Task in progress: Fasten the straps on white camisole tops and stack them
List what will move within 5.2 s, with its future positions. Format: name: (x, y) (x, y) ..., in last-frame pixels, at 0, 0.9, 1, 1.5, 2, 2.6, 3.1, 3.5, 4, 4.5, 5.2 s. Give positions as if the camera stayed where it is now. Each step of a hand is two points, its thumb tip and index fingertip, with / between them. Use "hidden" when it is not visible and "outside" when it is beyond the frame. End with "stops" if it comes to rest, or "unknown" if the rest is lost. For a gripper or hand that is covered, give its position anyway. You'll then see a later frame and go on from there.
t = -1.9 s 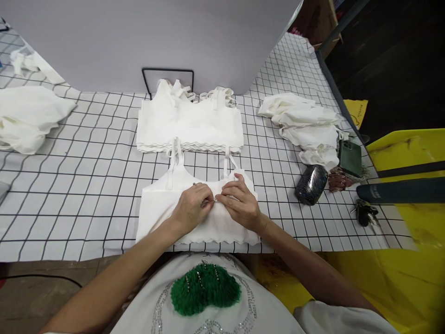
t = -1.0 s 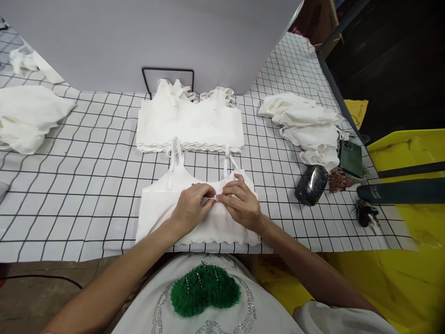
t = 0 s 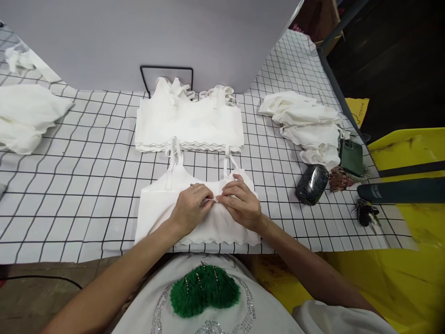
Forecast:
left hand: (209, 195)/(211, 201) (212, 195)/(212, 201) (211, 196)/(212, 201) (218, 204)/(215, 205) (226, 212)/(220, 201) (227, 213)/(231, 207) (222, 216)/(229, 215) (235, 220)/(228, 215) (237, 218)/(226, 216) (239, 221)/(228, 218) (236, 218)/(227, 218)
right hand: (223, 199)/(216, 201) (225, 195)/(218, 198) (225, 194)/(218, 198) (231, 205)/(223, 209) (227, 210)/(225, 215) (240, 218)/(232, 217) (234, 228)/(231, 221) (233, 219)/(230, 215) (230, 227)/(233, 227) (228, 229)/(233, 228) (233, 230)/(235, 230)

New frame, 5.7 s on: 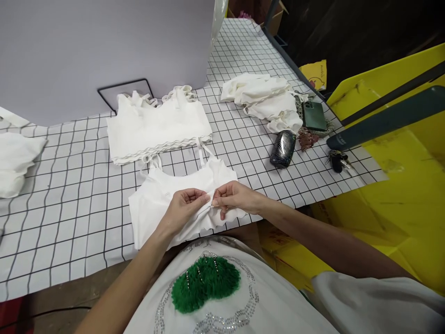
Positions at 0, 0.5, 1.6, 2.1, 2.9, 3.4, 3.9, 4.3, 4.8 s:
white camisole top with scalloped hem: (184, 199) (183, 199) (189, 209) (192, 203) (190, 202) (190, 202) (192, 204) stops
left hand: (214, 195)/(210, 200) (214, 197)/(210, 202) (187, 205)/(176, 206) (182, 199)/(181, 180) (149, 224)/(143, 210) (135, 214)/(133, 204) (186, 201)/(190, 186) (199, 184)/(203, 176) (206, 153)/(206, 154)
right hand: (210, 209)/(218, 207) (207, 201)/(215, 202) (209, 156)/(212, 159) (220, 152)/(217, 151) (232, 178)/(248, 184) (243, 193)/(252, 204) (216, 144)/(226, 153) (215, 133)/(213, 137) (213, 137)/(215, 136)

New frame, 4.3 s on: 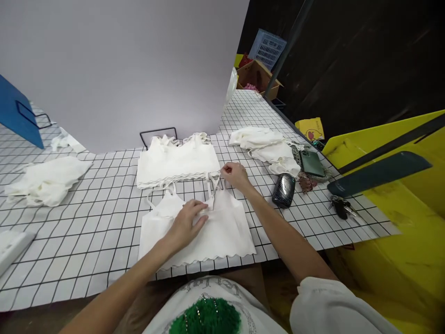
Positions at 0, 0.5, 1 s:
left hand: (206, 213)/(210, 206) (215, 186)/(215, 187) (219, 203)/(224, 188)

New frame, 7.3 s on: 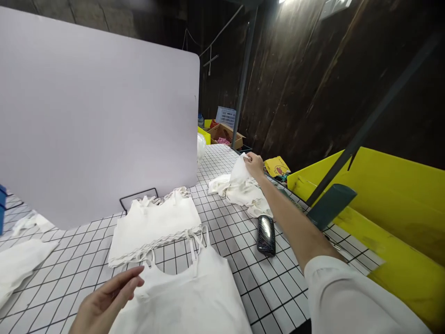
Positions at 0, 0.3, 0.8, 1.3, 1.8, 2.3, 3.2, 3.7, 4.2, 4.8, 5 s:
white camisole top with scalloped hem: (242, 174) (240, 173) (176, 263) (166, 259) (140, 257) (161, 247) (164, 250) (164, 236) (152, 206) (151, 161) (166, 232)
left hand: (139, 278)/(141, 269) (178, 234)/(180, 227) (159, 228)/(158, 225) (123, 251)/(133, 252) (144, 219)/(150, 200) (135, 199)/(150, 202) (128, 218)/(147, 192) (59, 234)/(76, 225) (38, 204)/(32, 200) (83, 150)/(66, 136) (101, 253)/(101, 249)
right hand: (244, 158)/(243, 159) (232, 148)/(231, 148) (205, 215)/(214, 213) (187, 195)/(196, 196) (181, 204)/(171, 225) (125, 226)/(138, 212) (143, 198)/(160, 196) (198, 199)/(201, 201) (206, 160)/(213, 158) (201, 149)/(206, 136) (213, 212)/(218, 208)

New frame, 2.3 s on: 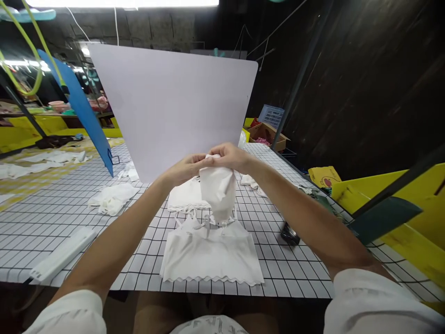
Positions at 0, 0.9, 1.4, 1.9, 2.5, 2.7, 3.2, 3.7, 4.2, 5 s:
white camisole top with scalloped hem: (218, 188) (220, 190) (221, 183) (215, 165) (212, 141) (212, 192) (211, 243) (209, 250) (209, 255) (206, 246)
left hand: (212, 155)/(213, 164) (204, 167)/(210, 158) (183, 162)/(180, 164) (169, 150)/(161, 149) (179, 128)/(171, 120) (177, 191)/(174, 191) (163, 262)/(174, 257) (164, 252)/(175, 248) (184, 199)/(184, 198) (187, 218)/(188, 218)
right hand: (204, 170)/(206, 167) (217, 156)/(221, 161) (244, 167)/(243, 173) (256, 141)/(259, 144) (248, 137)/(253, 128) (247, 189)/(252, 187) (256, 251)/(251, 257) (241, 251)/(238, 253) (193, 194)/(192, 196) (206, 210)/(197, 216)

